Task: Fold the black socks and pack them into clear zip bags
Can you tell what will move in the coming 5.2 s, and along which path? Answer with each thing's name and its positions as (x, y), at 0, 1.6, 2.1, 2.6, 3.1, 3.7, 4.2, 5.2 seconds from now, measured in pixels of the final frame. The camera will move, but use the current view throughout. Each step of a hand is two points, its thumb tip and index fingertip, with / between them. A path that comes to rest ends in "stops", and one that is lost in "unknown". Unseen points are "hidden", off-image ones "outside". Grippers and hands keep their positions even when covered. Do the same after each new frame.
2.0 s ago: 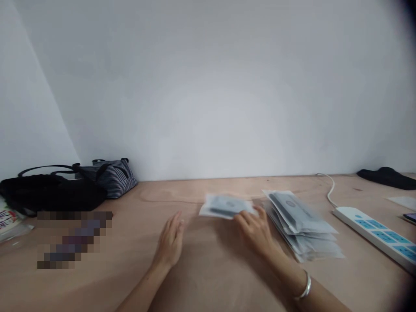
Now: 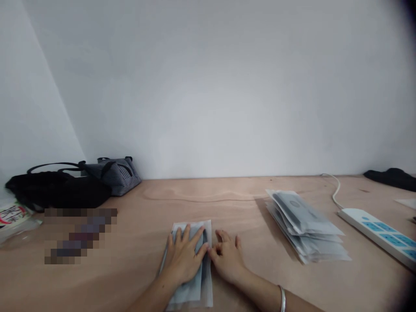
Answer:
frosted ROCKBROS zip bag: (188, 263) (185, 260) (185, 261) (186, 260) (188, 259) (188, 258) (156, 249) (143, 252)
black fabric garment: hidden hidden hidden hidden (204, 250) (243, 232) (250, 222) (247, 218)
right hand: (210, 248)/(210, 259) outside/(214, 292) (211, 310)/(211, 294) (217, 302)/(215, 298) (203, 237)/(206, 244) (244, 221)/(248, 214) (232, 221)/(238, 210) (227, 211)/(227, 203)

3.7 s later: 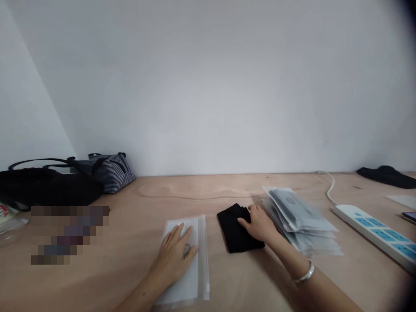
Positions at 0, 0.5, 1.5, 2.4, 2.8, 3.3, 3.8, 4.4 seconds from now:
frosted ROCKBROS zip bag: (183, 257) (149, 249) (134, 253) stops
black fabric garment: (239, 229) (247, 219) (243, 215) (224, 216) (218, 216) (215, 217) (215, 217) (222, 243)
left hand: (196, 246)/(192, 228) (182, 247)/(180, 226) (212, 259)/(197, 230) (210, 227)/(197, 215) (211, 220)/(202, 208) (198, 206)/(195, 200) (189, 209)/(194, 207) (205, 244)/(207, 233)
right hand: (240, 219)/(244, 212) (228, 219)/(234, 207) (223, 209)/(223, 200) unknown

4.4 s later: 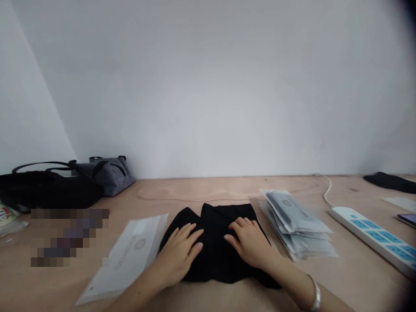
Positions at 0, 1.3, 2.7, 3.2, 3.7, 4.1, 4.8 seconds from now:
frosted ROCKBROS zip bag: (294, 211) (282, 206) (198, 262) stops
left hand: (201, 245)/(204, 234) (199, 237)/(199, 223) (217, 248)/(214, 227) (214, 245)/(213, 227) unknown
right hand: (228, 239)/(229, 231) (263, 200)/(257, 192) (213, 220)/(214, 221) (213, 227)/(214, 230) (218, 221)/(220, 223) (214, 228)/(216, 234) (224, 281)/(227, 289)

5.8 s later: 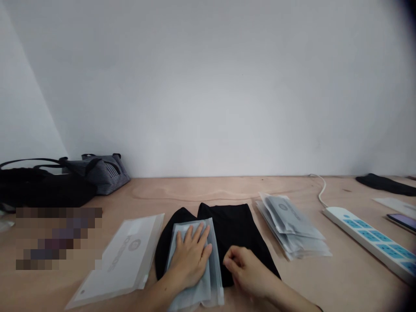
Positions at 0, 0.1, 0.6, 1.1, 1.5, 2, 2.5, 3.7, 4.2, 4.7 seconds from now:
frosted ROCKBROS zip bag: (194, 262) (195, 261) (194, 260) (193, 260) (190, 258) (117, 257) stops
black fabric garment: hidden hidden (211, 235) (232, 222) (234, 222) (234, 222) (234, 222) (232, 212) (223, 221) (225, 221)
left hand: (211, 245)/(210, 227) (209, 243)/(208, 225) (204, 240)/(204, 223) (200, 247)/(196, 230) (176, 237)/(183, 229) (113, 236)/(112, 234) (199, 250)/(195, 229) (202, 257)/(193, 235) unknown
right hand: (224, 263)/(225, 270) (219, 253)/(219, 259) (209, 235)/(209, 235) (240, 210)/(244, 203) (222, 230)/(222, 216) unknown

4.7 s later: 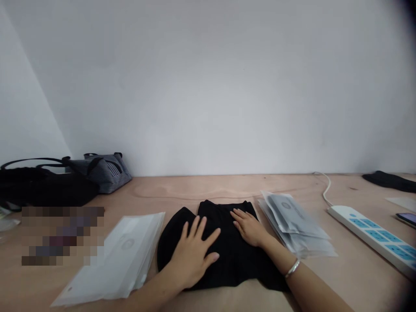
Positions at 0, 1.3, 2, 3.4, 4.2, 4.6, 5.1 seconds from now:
frosted ROCKBROS zip bag: (294, 215) (294, 215) (294, 215) hidden (194, 265) stops
black fabric garment: (226, 220) (214, 220) (213, 231) (216, 243) stops
left hand: (217, 252)/(219, 229) (196, 218)/(192, 209) (180, 234)/(187, 233) (205, 272)/(206, 240) (175, 223)/(180, 218) (220, 261)/(213, 231) unknown
right hand: (235, 223)/(230, 213) (239, 215)/(232, 210) (252, 221)/(245, 221) unknown

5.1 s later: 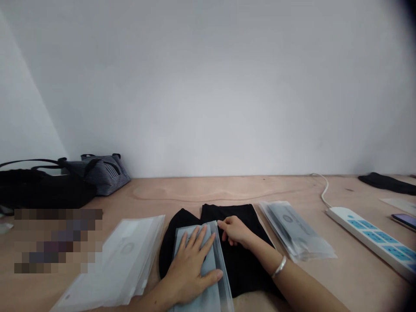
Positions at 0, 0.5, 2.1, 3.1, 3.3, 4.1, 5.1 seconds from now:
frosted ROCKBROS zip bag: (200, 269) (200, 269) (201, 268) (167, 258) (120, 255) (110, 264) (110, 264)
right hand: (219, 222)/(220, 231) (216, 231)/(218, 237) unknown

